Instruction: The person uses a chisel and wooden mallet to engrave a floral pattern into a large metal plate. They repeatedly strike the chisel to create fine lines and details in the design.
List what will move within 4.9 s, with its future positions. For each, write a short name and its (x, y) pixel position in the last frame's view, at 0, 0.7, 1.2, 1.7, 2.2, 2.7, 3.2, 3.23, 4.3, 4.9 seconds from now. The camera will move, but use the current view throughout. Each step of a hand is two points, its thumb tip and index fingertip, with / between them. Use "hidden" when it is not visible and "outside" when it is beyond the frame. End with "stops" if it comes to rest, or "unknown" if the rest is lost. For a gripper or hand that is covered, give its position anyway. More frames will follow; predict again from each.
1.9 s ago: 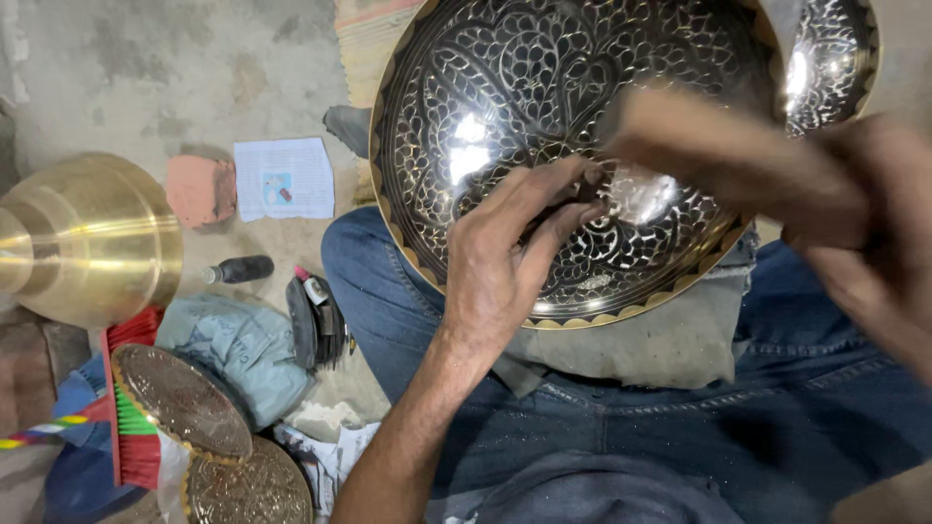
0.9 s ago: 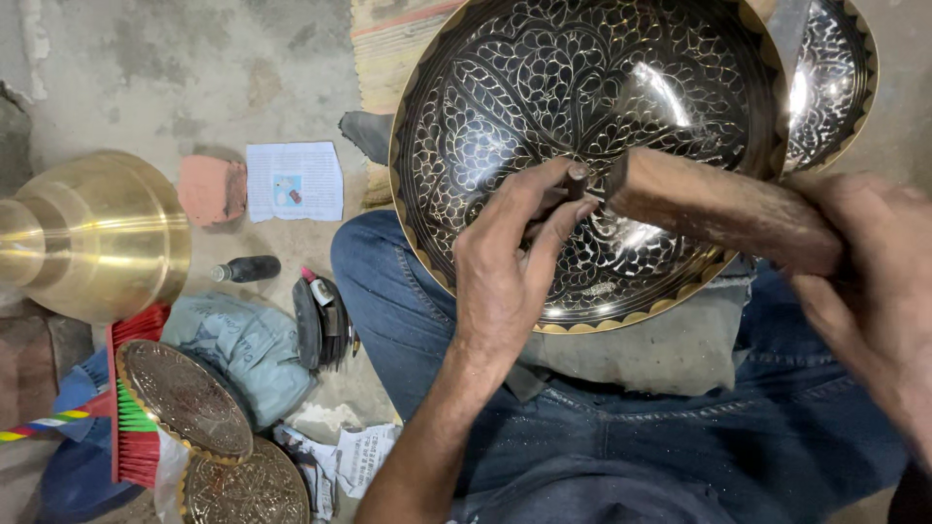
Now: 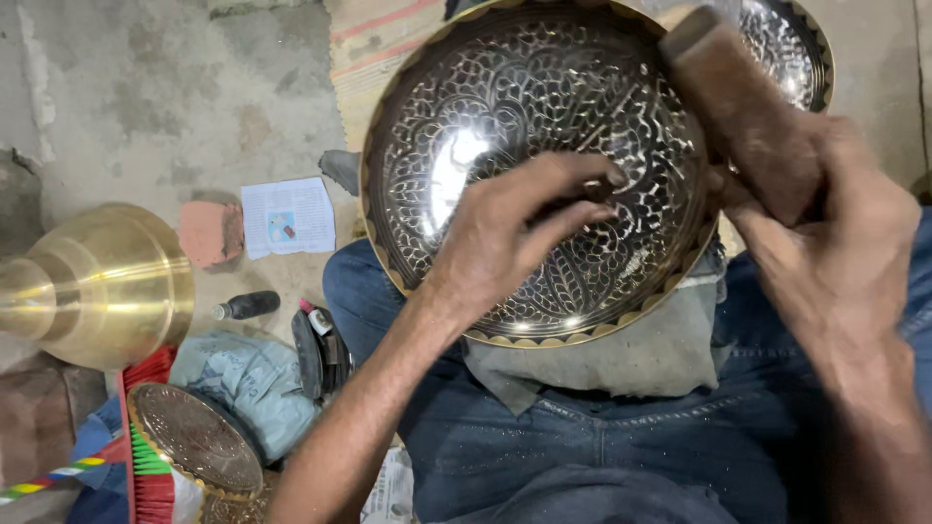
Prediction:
wooden block mallet: (750, 119) (710, 197) (872, 156) (743, 185) (706, 205) (712, 209) (742, 203) (788, 188) (714, 209) (724, 189)
small metal chisel: (604, 185) (590, 198) (600, 189) (601, 188) (595, 196) (599, 197) (619, 189) (623, 187) (604, 195) (591, 195)
left hand: (600, 217)/(612, 175) (588, 229)/(593, 179) (588, 225)/(599, 171) (591, 224)/(602, 170) (595, 222)/(610, 167) (598, 225)/(615, 167) (605, 223)/(622, 168) (605, 224)/(621, 169) (601, 223)/(619, 174) (581, 222)/(592, 175)
right hand: (707, 188)/(772, 143) (760, 242)/(769, 178) (777, 218)/(840, 159) (765, 252)/(781, 223) (765, 269)/(779, 221) (748, 251)/(762, 204) (782, 263)/(804, 221) (780, 258)/(814, 214) (767, 270)/(786, 225) (774, 216)/(793, 188)

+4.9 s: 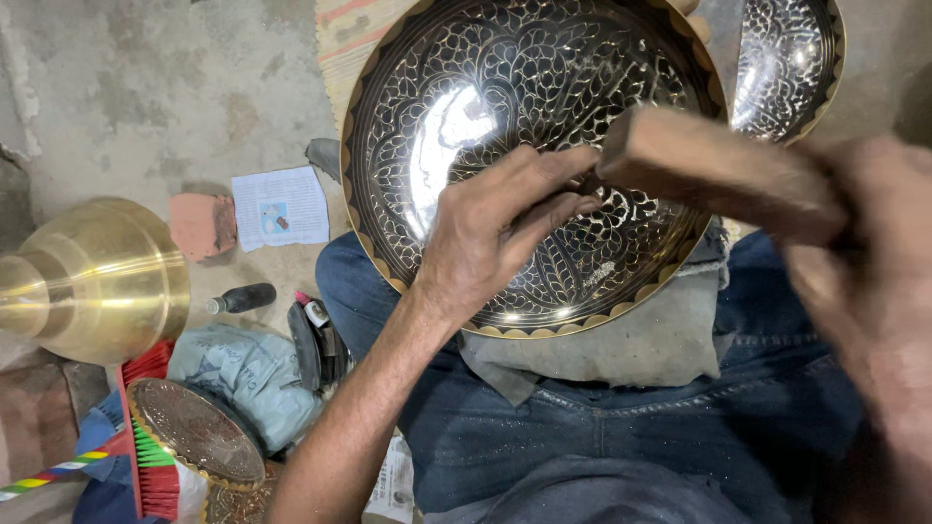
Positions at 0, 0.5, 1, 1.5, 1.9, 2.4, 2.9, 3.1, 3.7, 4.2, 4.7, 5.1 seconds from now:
wooden block mallet: (725, 172) (718, 172) (698, 188) (724, 188) (708, 185) (733, 190) (826, 161) (712, 199) (759, 189) (719, 194) (849, 187) (774, 193)
small metal chisel: (588, 180) (597, 169) (581, 179) (598, 176) (593, 181) (608, 174) (612, 171) (590, 182) (611, 188) (596, 204) (610, 204) (612, 206)
left hand: (578, 208)/(589, 159) (585, 207)/(592, 151) (582, 209)/(593, 149) (588, 210)/(603, 150) (586, 209)/(603, 155) (593, 210)/(612, 155) (591, 212)/(612, 156) (584, 213)/(599, 158) (608, 225)/(608, 178) (598, 241)/(601, 193) stops
right hand: (777, 199)/(796, 169) (766, 224)/(785, 187) (758, 240)/(765, 194) (772, 240)/(788, 198) (766, 237)/(775, 195) (767, 246)/(790, 194) (761, 234)/(805, 187) (759, 258)/(777, 205) (744, 247)/(794, 206) (763, 251)/(779, 186) (756, 216)/(784, 195) (771, 238)/(805, 175)

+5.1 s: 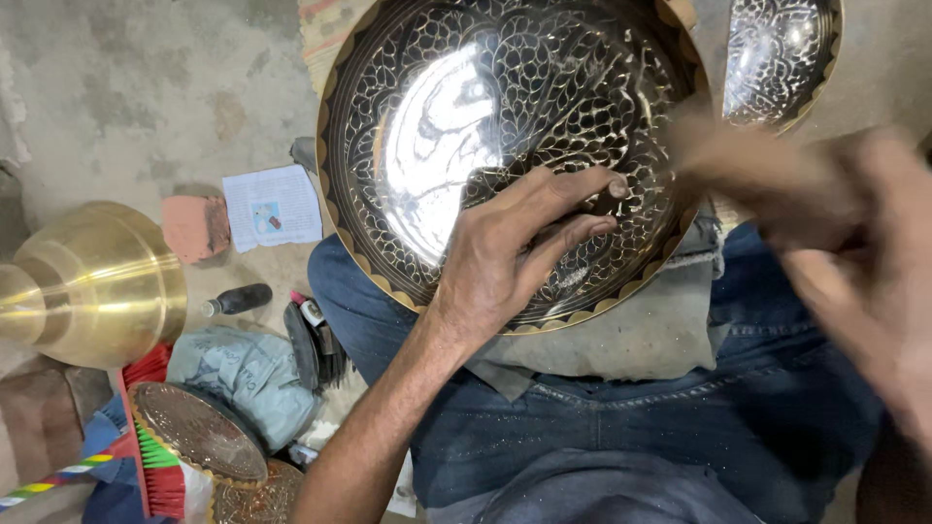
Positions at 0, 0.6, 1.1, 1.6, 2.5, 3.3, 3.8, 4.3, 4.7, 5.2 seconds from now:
wooden block mallet: (772, 178) (720, 213) (710, 214) (766, 219) (719, 219) (701, 177) (716, 184) (740, 165) (863, 130) (719, 193)
small metal chisel: (607, 195) (598, 206) (598, 212) (631, 211) (587, 194) (570, 203) (572, 203) (595, 189) (600, 189) (585, 203)
left hand: (595, 233)/(602, 178) (597, 236)/(610, 180) (603, 239)/(619, 186) (606, 244)/(629, 196) (583, 228)/(587, 177) (580, 222)/(584, 171) (590, 228)/(588, 175) (593, 224)/(595, 169) (592, 228)/(592, 178) (592, 232)/(594, 176)
right hand: (769, 223)/(803, 158) (764, 241)/(780, 210) (766, 271)/(783, 225) (755, 284)/(797, 231) (762, 263)/(774, 200) (791, 226)/(784, 169) (794, 239)/(803, 178) (799, 220)/(807, 154) (789, 221)/(798, 159) (811, 247)/(802, 191)

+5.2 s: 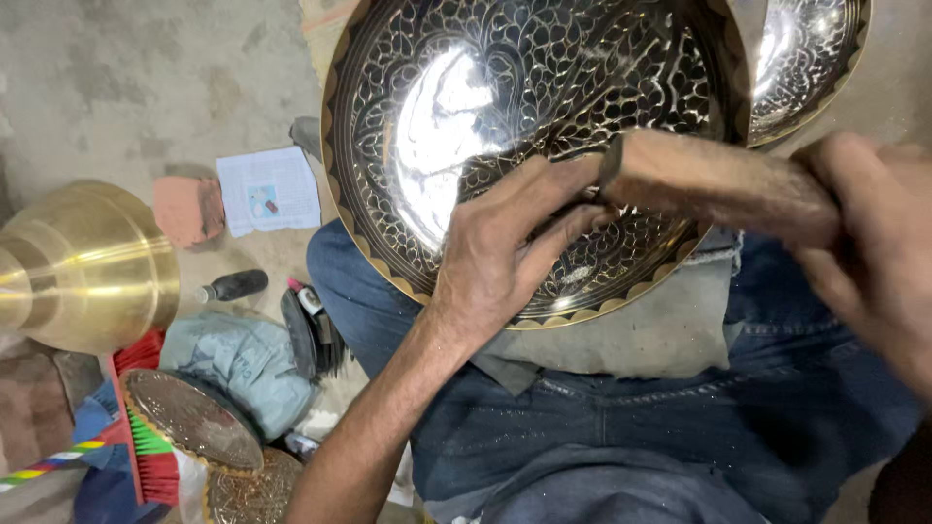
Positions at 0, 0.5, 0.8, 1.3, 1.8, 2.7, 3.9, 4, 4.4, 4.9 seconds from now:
wooden block mallet: (725, 186) (730, 191) (805, 158) (721, 199) (802, 167) (850, 190) (754, 179) (746, 176) (778, 150) (772, 163)
small metal chisel: (591, 194) (595, 194) (614, 186) (597, 197) (622, 186) (626, 186) (608, 168) (595, 158) (604, 172) (609, 172)
left hand: (598, 224)/(601, 167) (601, 220)/(606, 164) (598, 224)/(606, 170) (599, 225)/(609, 163) (600, 224)/(612, 166) (602, 225)/(620, 167) (597, 206)/(605, 148) (591, 202)/(596, 151) (591, 212)/(595, 154) (596, 214)/(605, 156)
right hand: (816, 243)/(810, 186) (799, 237)/(806, 177) (783, 230)/(816, 171) (799, 241)/(804, 205) (768, 223)/(817, 165) (777, 230)/(788, 207) (766, 229)/(786, 166) (775, 228)/(803, 159) (809, 223)/(811, 175) (835, 187)/(824, 190)

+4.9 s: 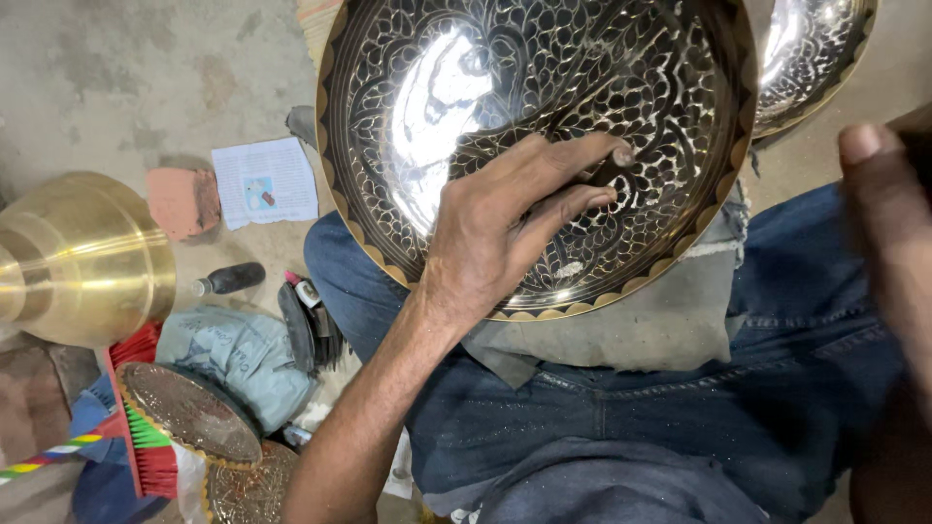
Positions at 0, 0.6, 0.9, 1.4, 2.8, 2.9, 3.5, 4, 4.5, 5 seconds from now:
wooden block mallet: (776, 155) (769, 171) (746, 185) (729, 179) (747, 173) (839, 139) (783, 164) (774, 160) (759, 180) (720, 195)
small metal chisel: (612, 163) (609, 167) (607, 172) (595, 163) (607, 166) (611, 166) (618, 164) (619, 164) (619, 170) (606, 188)
right hand: (840, 180)/(827, 182) (795, 235)/(853, 163) (788, 217)/(820, 176) (763, 221)/(784, 154) (780, 219)/(807, 167) (767, 211)/(817, 135) (787, 232)/(833, 165) (766, 245)/(816, 176) (781, 246)/(808, 186) (776, 254)/(796, 211)

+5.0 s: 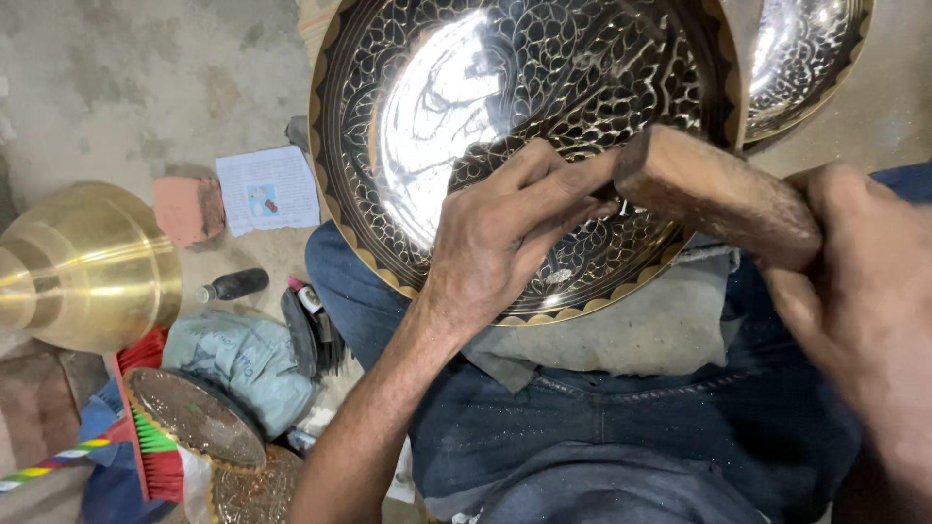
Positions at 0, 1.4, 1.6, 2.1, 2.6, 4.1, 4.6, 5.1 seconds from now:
wooden block mallet: (721, 196) (764, 200) (757, 244) (704, 123) (710, 43) (689, 96) (681, 66) (683, 70)
small metal chisel: (606, 191) (494, 154) (534, 100) (542, 146) (553, 132) (529, 161) stops
large engraved black and brass plate: (526, 122) (594, 111) (619, 105) (590, 112) stops
left hand: (599, 215)/(618, 161) (507, 174)/(487, 133) (545, 131)/(526, 77) (558, 162)/(542, 116) (558, 165)/(542, 110) (553, 169)/(536, 119) (547, 174)/(529, 120) (542, 175)/(530, 125)
right hand: (779, 255)/(798, 212) (729, 264)/(771, 231) (749, 304)/(767, 266) (789, 161)/(778, 83) (772, 75)/outside (768, 127)/(765, 61) (747, 140)/(733, 58) (757, 131)/(761, 83)

